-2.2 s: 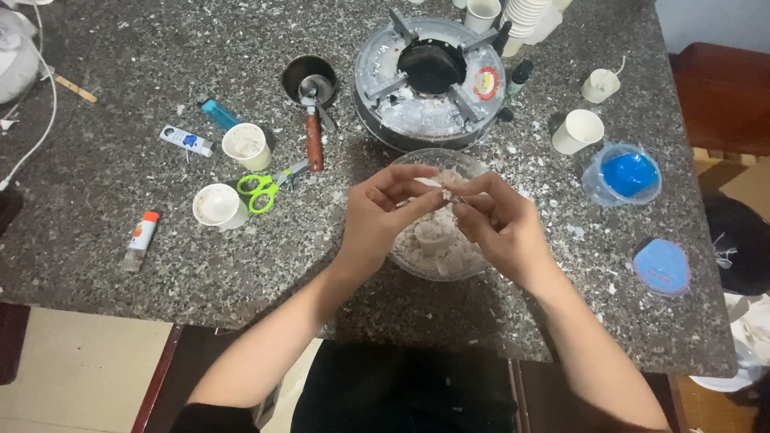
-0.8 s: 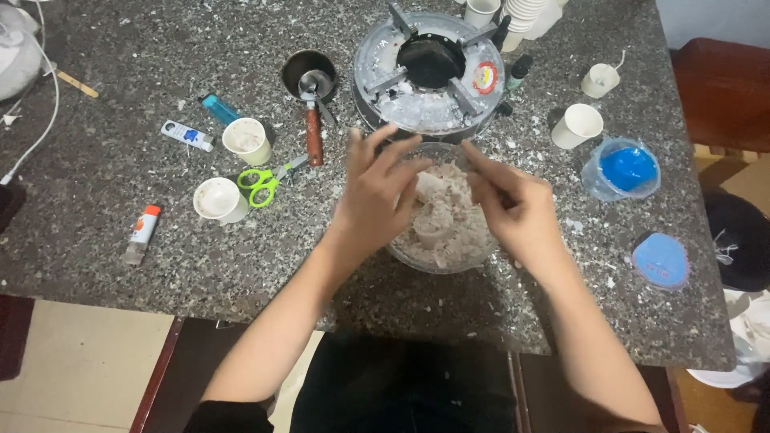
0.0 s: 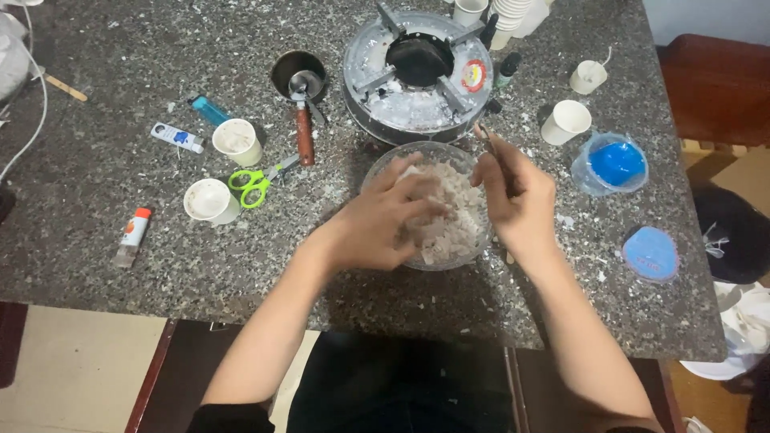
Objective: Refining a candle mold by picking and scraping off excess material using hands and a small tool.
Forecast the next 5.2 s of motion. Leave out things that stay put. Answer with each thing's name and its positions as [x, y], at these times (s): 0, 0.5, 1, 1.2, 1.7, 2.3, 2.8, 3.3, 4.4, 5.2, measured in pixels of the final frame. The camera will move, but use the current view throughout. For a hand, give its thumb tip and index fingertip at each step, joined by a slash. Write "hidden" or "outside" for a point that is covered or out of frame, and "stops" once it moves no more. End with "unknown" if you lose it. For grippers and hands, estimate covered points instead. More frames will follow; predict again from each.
metal craft knife: [497, 156] [511, 158] [479, 167] [468, 175] [466, 173] [468, 170] [458, 179] [460, 178] [455, 183] [472, 164]
left hand: [412, 242]/[443, 220] [445, 208]/[458, 190] [452, 161]/[450, 140] [447, 162]/[451, 141] [443, 160]/[445, 139] [450, 169]/[449, 147] [445, 169]/[445, 146] [445, 174]/[443, 156] [444, 172]/[442, 155] [450, 162]/[448, 142]
right hand: [486, 159]/[477, 141] [498, 155]/[485, 137] [473, 167]/[458, 157] [458, 180]/[453, 150] [460, 179]/[454, 150] [464, 175]/[457, 152] [456, 185]/[452, 142] [460, 185]/[454, 161] [458, 194]/[451, 167] [468, 174]/[460, 147]

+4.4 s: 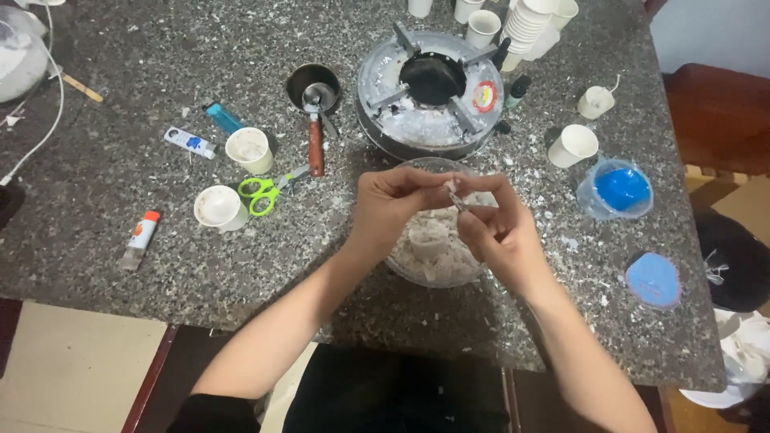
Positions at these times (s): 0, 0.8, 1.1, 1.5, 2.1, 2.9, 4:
metal craft knife: [461, 204] [479, 187] [465, 202] [464, 199] [459, 201] [464, 185] [463, 194]
small wax chunk: [451, 188] [463, 173] [453, 185] [453, 183] [451, 184] [448, 169] [454, 179]
left hand: [451, 193]/[450, 177] [457, 184]/[456, 164] [451, 191]/[446, 177] [453, 191]/[447, 178] [452, 188]/[446, 178] [437, 170]/[444, 157] [454, 183]/[451, 173]
right hand: [464, 216]/[458, 189] [475, 197]/[468, 169] [463, 211]/[455, 173] [464, 208]/[455, 182] [463, 215]/[451, 183] [472, 201]/[466, 170] [466, 203]/[457, 174]

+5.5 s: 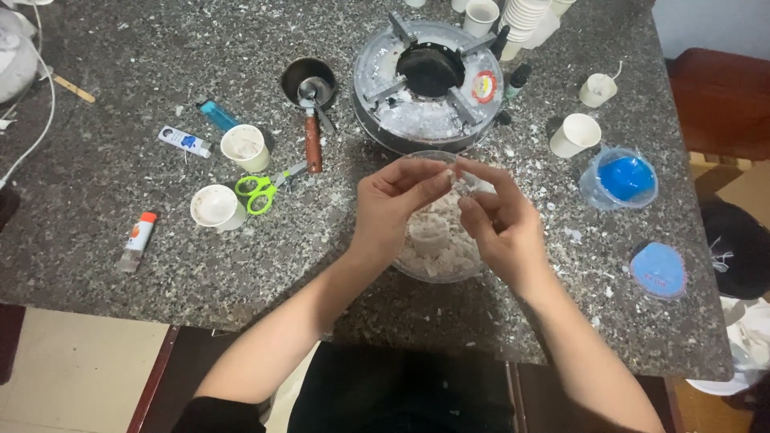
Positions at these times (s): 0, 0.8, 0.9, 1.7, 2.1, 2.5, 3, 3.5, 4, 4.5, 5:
metal craft knife: [466, 189] [470, 193] [469, 193] [466, 197] [469, 197] [466, 195] [490, 184] [496, 183] [483, 197] [507, 195] [502, 208]
white molded wax candle: [428, 235] [428, 235] [428, 235] [428, 235] [428, 235] [428, 235] [428, 235] [428, 235] [439, 193] [472, 183] [466, 190]
left hand: [450, 177]/[445, 165] [451, 186]/[449, 171] [451, 185]/[449, 170] [450, 189]/[450, 167] [452, 191]/[452, 171] [452, 188]/[451, 171] [418, 210]/[430, 191] [414, 218]/[416, 209] [432, 171]/[432, 170] [435, 183]/[465, 160] [464, 211]/[463, 164]
right hand: [467, 202]/[458, 164] [472, 205]/[459, 184] [470, 205]/[457, 182] [468, 208]/[458, 182] [472, 208]/[459, 182] [472, 207]/[459, 185] [475, 194]/[472, 160] [486, 181]/[475, 154] [445, 218]/[452, 171] [471, 212]/[476, 164] [493, 186]/[469, 197]

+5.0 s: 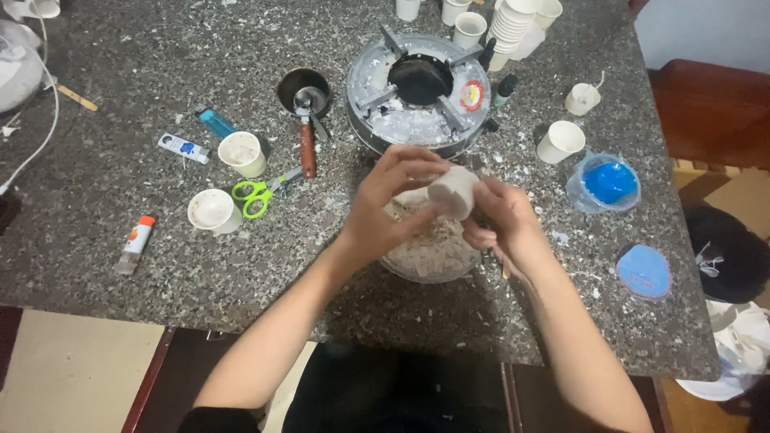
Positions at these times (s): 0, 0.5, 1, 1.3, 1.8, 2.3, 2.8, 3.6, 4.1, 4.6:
metal craft knife: [488, 210] [479, 201] [475, 197] [462, 211] [458, 215] [469, 205] [460, 212] [481, 180] [499, 166] [523, 158]
white molded wax candle: [454, 192] [438, 197] [432, 190] [430, 187] [430, 186] [436, 190] [433, 189] [429, 182] [416, 176] [411, 164]
left hand: [451, 212]/[450, 167] [453, 205]/[447, 172] [445, 205]/[439, 170] [440, 203]/[438, 164] [437, 203]/[432, 165] [442, 216]/[434, 175] [445, 209]/[435, 171] [445, 206]/[435, 171] [419, 194]/[417, 161] [403, 198]/[432, 168]
right hand: [479, 188]/[458, 200] [490, 180]/[452, 179] [471, 204]/[459, 177] [460, 210]/[450, 170] [454, 216]/[448, 174] [460, 210]/[452, 181] [460, 218]/[450, 182] [480, 191]/[468, 167] [528, 138]/[476, 148] [552, 132]/[516, 120]

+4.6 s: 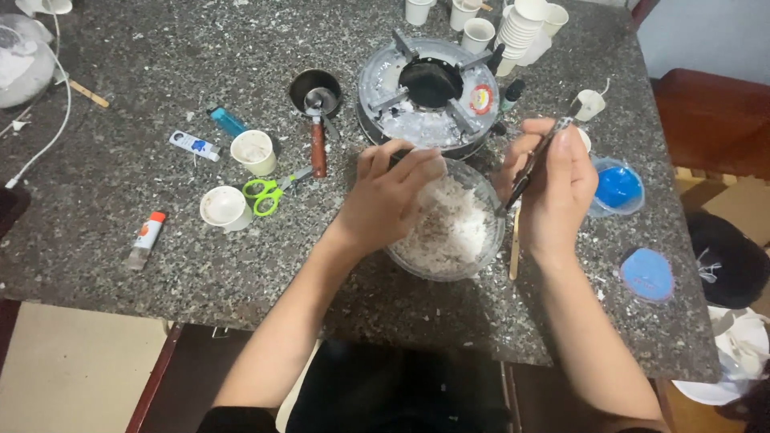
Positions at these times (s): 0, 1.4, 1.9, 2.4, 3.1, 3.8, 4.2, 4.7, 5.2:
metal craft knife: [537, 159] [541, 181] [543, 174] [501, 178] [466, 199] [473, 206] [473, 196] [474, 202] [472, 207]
white molded wax candle: [423, 164] [431, 166] [459, 202] [445, 167] [440, 178] [445, 183] stops
left hand: [413, 198]/[444, 169] [414, 207]/[448, 186] [445, 221]/[464, 188] [449, 199]/[445, 154] [451, 202]/[449, 149] [451, 207]/[451, 155] [450, 212]/[448, 159] [447, 205]/[441, 159] [449, 209]/[443, 165]
right hand: [567, 134]/[530, 122] [568, 157]/[531, 146] [563, 154]/[529, 141] [490, 184]/[484, 166] [465, 203]/[464, 164] [471, 210]/[464, 169] [469, 201]/[462, 174] [468, 203]/[459, 162] [472, 214]/[462, 173]

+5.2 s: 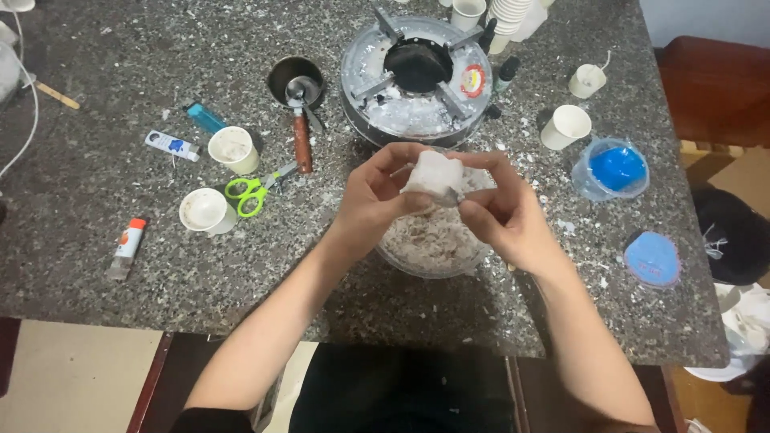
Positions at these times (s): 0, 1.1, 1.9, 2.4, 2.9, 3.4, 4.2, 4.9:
metal craft knife: [464, 200] [464, 203] [481, 193] [479, 175] [479, 152] [454, 163] [455, 177] [461, 173]
white molded wax candle: [434, 177] [435, 177] [440, 192] [426, 174] [404, 154] [419, 172] [427, 178] [426, 180]
left hand: [439, 204]/[431, 156] [438, 203]/[430, 156] [440, 216]/[436, 165] [435, 206]/[428, 154] [390, 163]/[403, 126] [441, 202]/[427, 143] [447, 208]/[441, 145] [446, 207]/[436, 141]
right hand: [464, 208]/[453, 164] [467, 207]/[456, 164] [476, 195]/[467, 172] [463, 185]/[450, 154] [463, 138]/[439, 117] [453, 168]/[444, 184] [451, 175]/[450, 195] [453, 170]/[450, 195]

